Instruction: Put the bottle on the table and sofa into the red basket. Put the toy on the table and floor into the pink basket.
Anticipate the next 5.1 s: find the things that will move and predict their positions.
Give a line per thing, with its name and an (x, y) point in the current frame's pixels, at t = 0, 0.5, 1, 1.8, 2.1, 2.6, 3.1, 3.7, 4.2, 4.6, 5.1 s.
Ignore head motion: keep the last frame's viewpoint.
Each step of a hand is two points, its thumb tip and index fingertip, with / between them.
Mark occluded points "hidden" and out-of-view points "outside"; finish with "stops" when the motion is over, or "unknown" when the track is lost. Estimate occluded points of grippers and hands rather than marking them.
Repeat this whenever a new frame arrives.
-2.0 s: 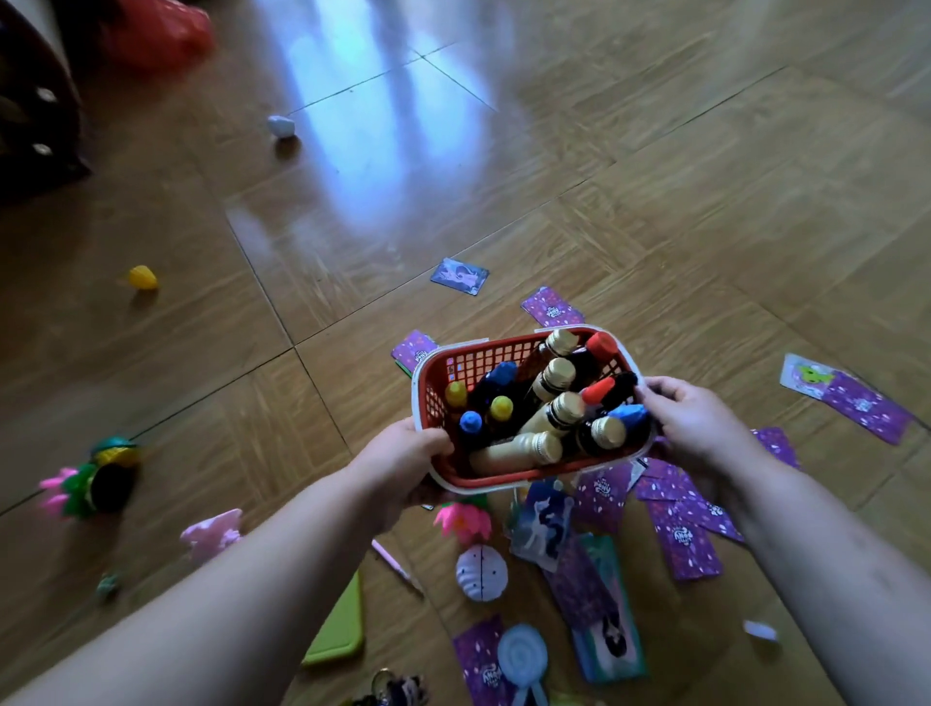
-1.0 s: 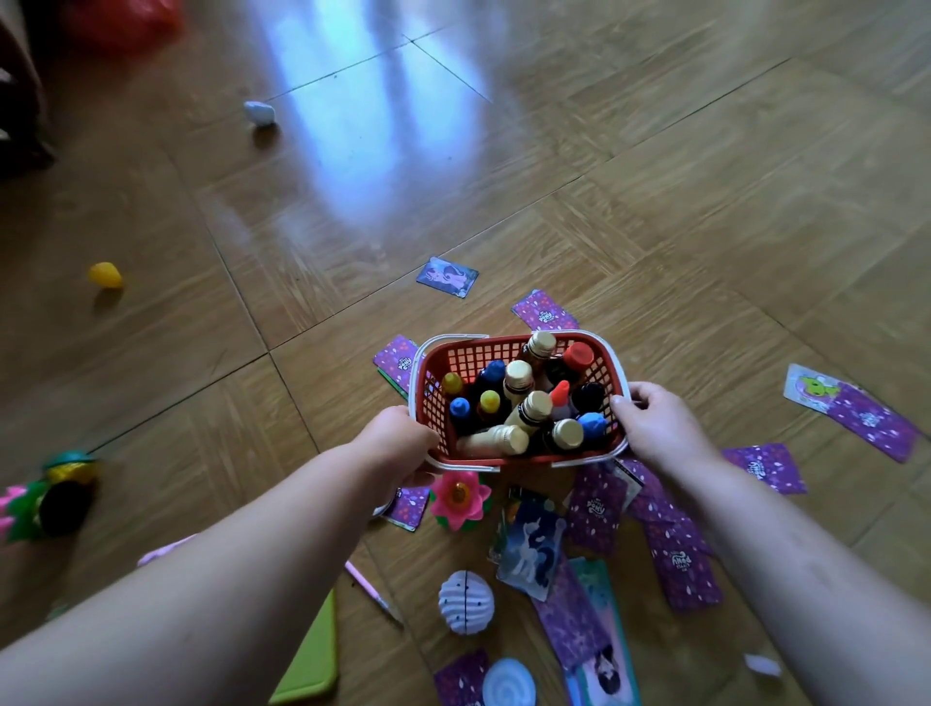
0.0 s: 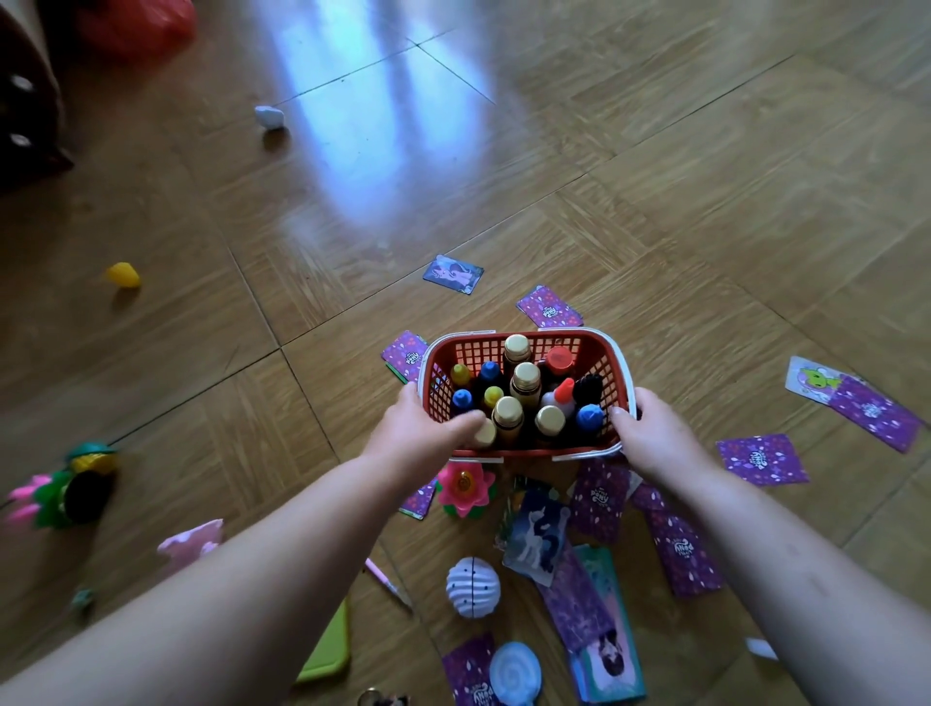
red basket of small bottles: (527, 393) (525, 393) (545, 393) outside outside hidden hidden hidden hidden hidden hidden
left hand: (482, 412)/(431, 390) (466, 423)/(450, 417) (442, 398)/(454, 402) (806, 436)/(771, 483) unknown
right hand: (615, 405)/(613, 405) (603, 411)/(603, 419) (640, 437)/(629, 438) outside unknown

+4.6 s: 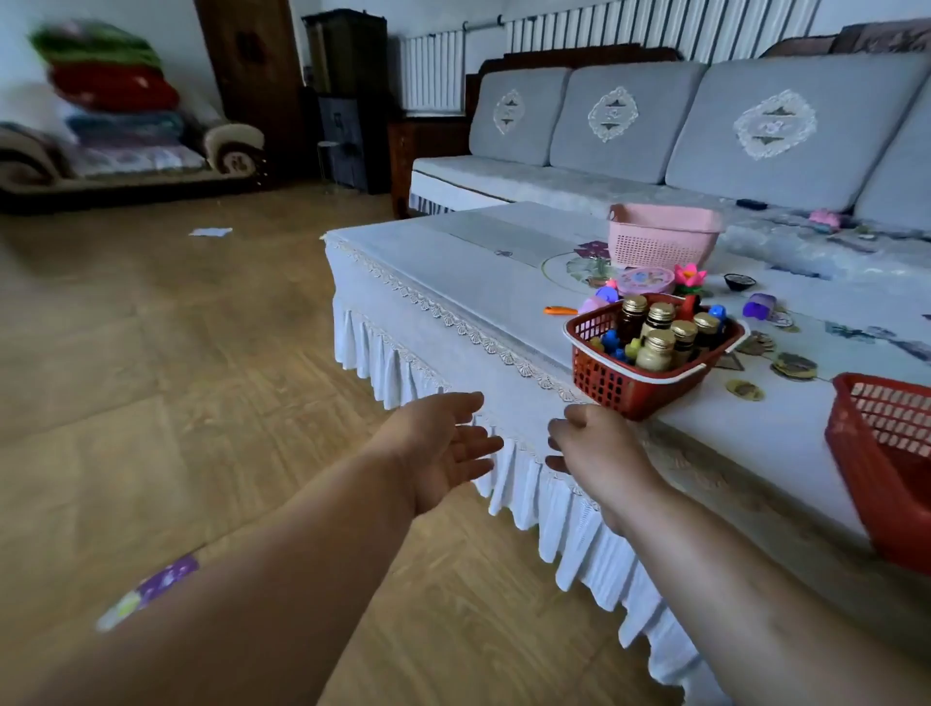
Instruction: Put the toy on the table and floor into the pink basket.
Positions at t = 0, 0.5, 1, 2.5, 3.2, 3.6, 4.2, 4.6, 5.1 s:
left hand: (484, 404)/(483, 421) (143, 593)/(159, 596) outside (434, 694)/(444, 683) (554, 664)/(568, 658) (710, 490)/(731, 489) (761, 139)/(771, 159) (704, 146)/(711, 152) (629, 258)/(621, 256)
right hand: (557, 427)/(562, 435) (253, 593)/(248, 598) outside outside outside outside (894, 173)/(897, 189) (787, 184)/(784, 196) (664, 250)/(670, 266)

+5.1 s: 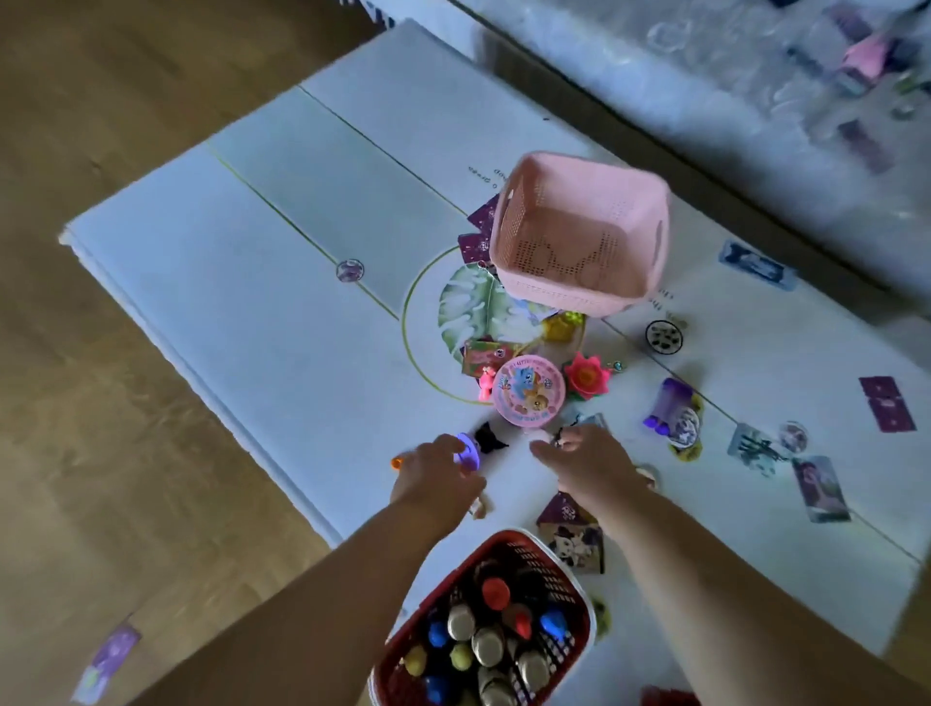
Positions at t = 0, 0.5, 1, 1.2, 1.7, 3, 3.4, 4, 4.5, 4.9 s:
pink plastic basket: (580, 233) (580, 233) (580, 233) (580, 233) (580, 233) (397, 173) (380, 181) (384, 221) (417, 254) (438, 265)
round pink tin: (528, 390) (527, 394) (579, 280) (459, 282) stops
pink egg capsule: (453, 482) (460, 468) (436, 407) (441, 389) (558, 238) (426, 337) stops
yellow toy lantern on a stick: (559, 329) (559, 329) (559, 329) (559, 329) (559, 329) (423, 189) (470, 334) stops
small pink animal figure: (486, 383) (486, 383) (486, 383) (486, 383) (486, 383) (486, 383) (486, 383) (491, 361) (470, 281) (470, 281)
pink lotus toy with gold base: (586, 377) (586, 377) (586, 377) (586, 377) (586, 377) (586, 377) (586, 377) (586, 377) (561, 368) (476, 276)
left hand: (478, 476)/(472, 458) (451, 467)/(458, 441) (435, 383)/(433, 368) (444, 366)/(435, 352) (554, 212)/(519, 214) (354, 243)/(369, 233) (339, 253)/(354, 241) (347, 296)/(362, 285) (374, 328)/(389, 319) (387, 333)/(399, 325)
right hand: (533, 444)/(545, 441) (518, 390)/(532, 405) (591, 274)/(597, 283) (583, 329)/(581, 328) (567, 354)/(563, 350) (484, 196)/(498, 199) (475, 281)/(489, 278) (485, 347)/(502, 362) (543, 365)/(569, 348) (547, 272)/(571, 268)

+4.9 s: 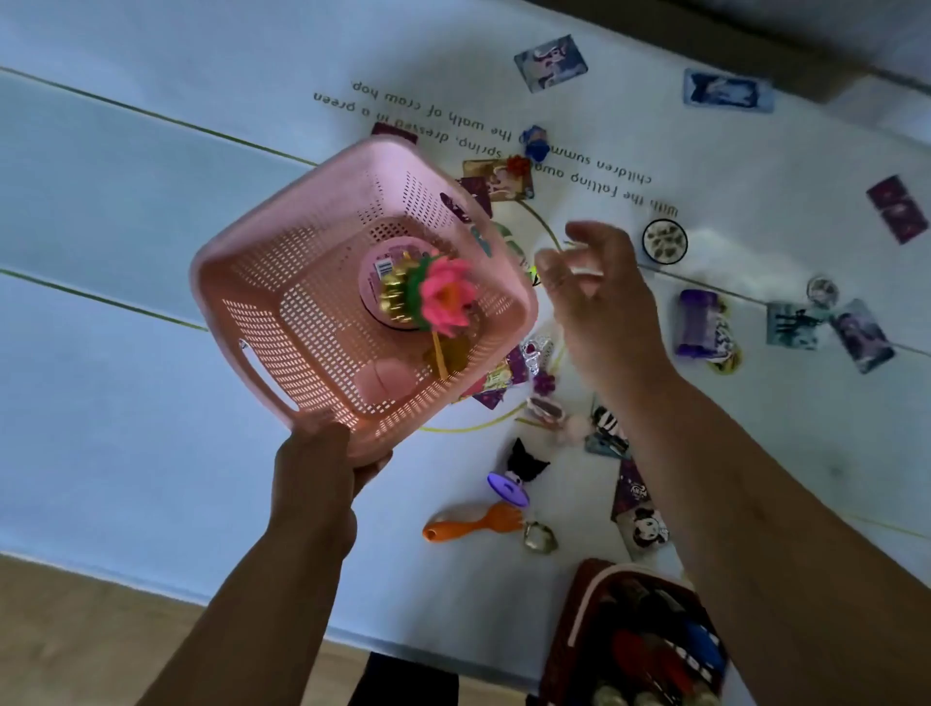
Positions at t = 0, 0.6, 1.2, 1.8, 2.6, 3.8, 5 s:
pink lotus toy with gold base: (429, 293) (318, 319) stops
small silvery toy slipper: (545, 409) (593, 387) hidden hidden (378, 257) stops
black-eared figure on purple base: (516, 476) (516, 476) (482, 458) (374, 374) (359, 368) stops
small pale pink trinket: (576, 428) (576, 428) (570, 434) (546, 326) hidden hidden hidden
small yellow-green flower toy: (534, 274) (534, 274) (534, 274) (534, 274) hidden (615, 277) hidden
purple translucent toy container: (697, 323) (697, 323) (697, 323) (697, 323) (697, 323) (692, 347) (371, 291)
small black toy bowl: (663, 242) (663, 242) (663, 242) (663, 242) (663, 242) (663, 242) (574, 252)
left hand: (345, 419)/(352, 396) (472, 468)/(440, 448) (487, 478)/(491, 460) (403, 376)/(359, 330) (583, 287)/(598, 265) (616, 269)/(582, 267) (382, 322)/(379, 296)
right hand: (536, 257)/(563, 232) (586, 394)/(606, 399) (573, 436)/(581, 417) (517, 300)/(519, 299) (614, 297)/(627, 296) (670, 339)/(684, 352) (559, 251)/(570, 223)

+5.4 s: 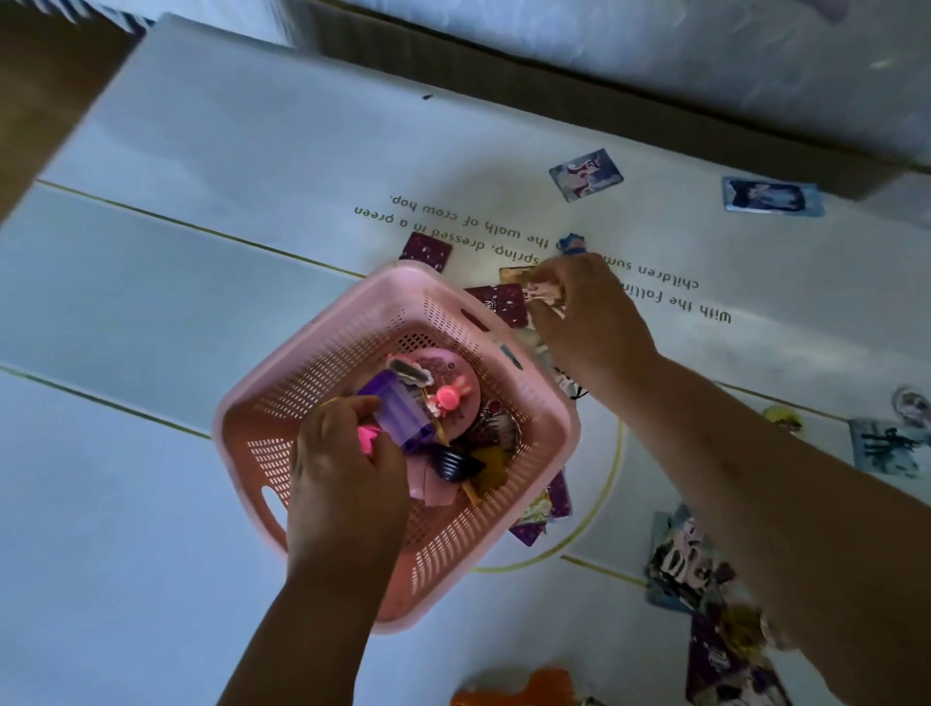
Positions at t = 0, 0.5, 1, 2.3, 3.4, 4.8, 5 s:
pink plastic basket: (396, 441) (396, 441) (396, 441) (396, 441) (396, 441) (831, 676) outside
small red trinket: (561, 291) (566, 319) (573, 353) hidden hidden (581, 562) (581, 562)
orange toy fork: (516, 693) (516, 693) (516, 693) (583, 560) (513, 504) (549, 529) (549, 529)
small shiny metal toy ring: outside outside outside (914, 676) hidden hidden hidden
left hand: (372, 433)/(376, 404) (403, 429)/(399, 400) (401, 466)/(400, 438) (661, 649)/(648, 643) (645, 529)/(680, 534) outside outside
right hand: (526, 296)/(529, 274) (556, 293)/(555, 267) (547, 375)/(553, 347) outside (819, 657)/(806, 652) outside unknown

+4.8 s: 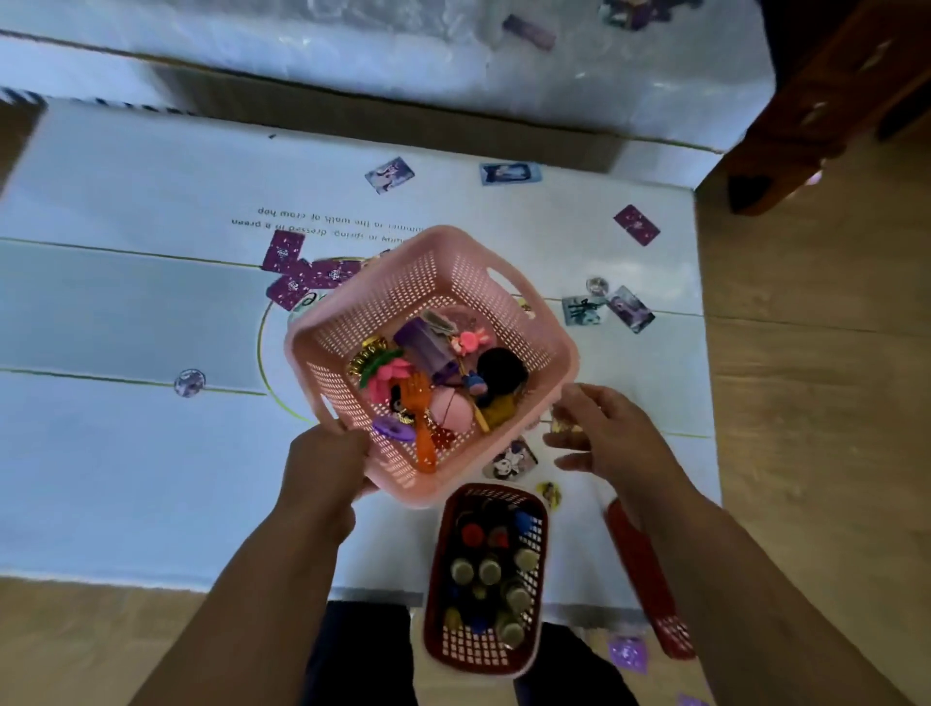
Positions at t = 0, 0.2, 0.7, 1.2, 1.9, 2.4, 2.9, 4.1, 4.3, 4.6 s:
pink plastic basket: (432, 364) (473, 399) (461, 629) outside outside outside outside outside outside outside
left hand: (366, 449)/(373, 433) (424, 513)/(432, 499) outside outside outside outside outside outside outside outside
right hand: (564, 385)/(555, 394) (628, 403)/(615, 398) (631, 593)/(611, 584) outside outside outside outside outside outside outside

